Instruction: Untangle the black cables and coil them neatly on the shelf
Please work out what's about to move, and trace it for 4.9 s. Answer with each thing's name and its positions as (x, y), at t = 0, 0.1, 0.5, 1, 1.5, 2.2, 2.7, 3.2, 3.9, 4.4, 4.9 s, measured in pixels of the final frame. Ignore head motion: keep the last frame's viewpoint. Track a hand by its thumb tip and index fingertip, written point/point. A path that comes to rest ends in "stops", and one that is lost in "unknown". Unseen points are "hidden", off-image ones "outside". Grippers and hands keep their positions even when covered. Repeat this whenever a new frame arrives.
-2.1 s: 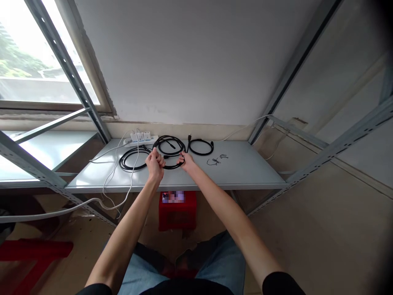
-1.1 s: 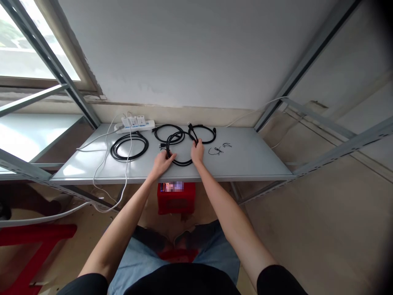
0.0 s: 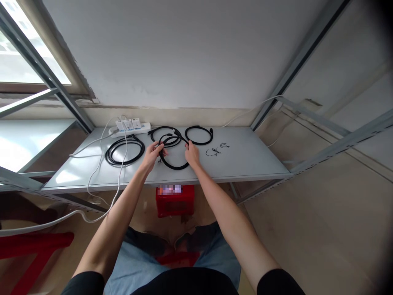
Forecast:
black twist tie: (209, 153) (209, 153) (209, 153) (209, 153) (209, 153) (208, 153) (190, 149) (179, 153) hidden hidden (180, 157)
left hand: (164, 143)/(165, 144) (164, 142)/(164, 143) (164, 151)/(162, 143) (186, 165)/(181, 163) (183, 162)/(179, 163) (180, 161)/(177, 161) (179, 161)/(177, 162) (179, 160)/(177, 161) (178, 158)/(177, 159) (177, 158)/(177, 160) (175, 159)/(176, 159)
right hand: (188, 146)/(184, 145) (189, 147)/(186, 144) (187, 148)/(185, 146) (189, 147)/(189, 143) (201, 153)/(196, 150) (211, 153)/(209, 156) (190, 144)/(192, 148) (180, 151)/(178, 153) (185, 155)/(183, 155) (180, 157)/(180, 157) (180, 149)/(178, 155)

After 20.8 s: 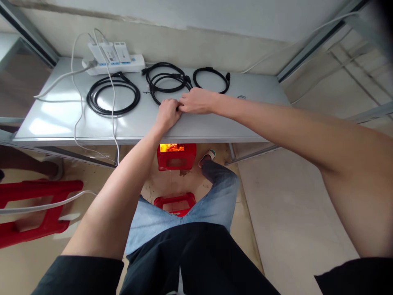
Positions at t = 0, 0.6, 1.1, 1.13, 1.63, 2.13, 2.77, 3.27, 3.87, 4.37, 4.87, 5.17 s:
left hand: (182, 108)/(183, 108) (185, 108)/(185, 107) (184, 106)/(181, 106) (183, 107)/(181, 106) (182, 109)/(181, 107) (184, 110)/(183, 106) (186, 110)/(183, 105) (185, 108)/(183, 106) (189, 107)/(182, 107) (191, 106)/(181, 112) (188, 106)/(181, 111) (184, 109)/(181, 107)
right hand: (184, 106)/(189, 108) (185, 103)/(193, 107) (200, 98)/(199, 110) (199, 98)/(199, 110) (199, 98)/(198, 111) (200, 96)/(198, 110) (184, 161)/(179, 169) outside (139, 231)/(134, 230) (210, 192)/(216, 184) (227, 207)/(226, 201) (228, 220)/(224, 219)

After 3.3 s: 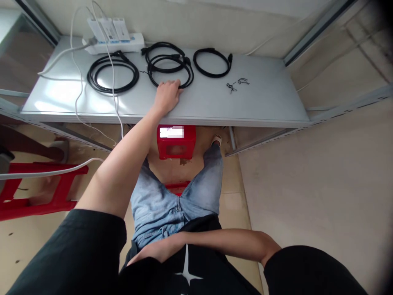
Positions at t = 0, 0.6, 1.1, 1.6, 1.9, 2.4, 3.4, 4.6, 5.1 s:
coiled black power cable: (170, 72) (171, 73) (170, 72) (170, 71) (170, 72) (171, 72) (170, 72) (169, 67) (169, 87)
left hand: (184, 88)/(182, 87) (187, 87)/(181, 88) (190, 85)/(181, 94) (187, 85)/(180, 92) (183, 89)/(181, 88) (183, 90)/(182, 88) (181, 89)/(182, 90) (179, 85)/(181, 87) (178, 104)/(178, 110)
right hand: (144, 269)/(137, 274) (138, 206)/(133, 205) (208, 177)/(214, 171) (223, 192)/(223, 187) (222, 201)/(219, 201) (207, 193)/(199, 190) (196, 80)/(192, 74) (210, 63)/(201, 84) (211, 66)/(202, 87)

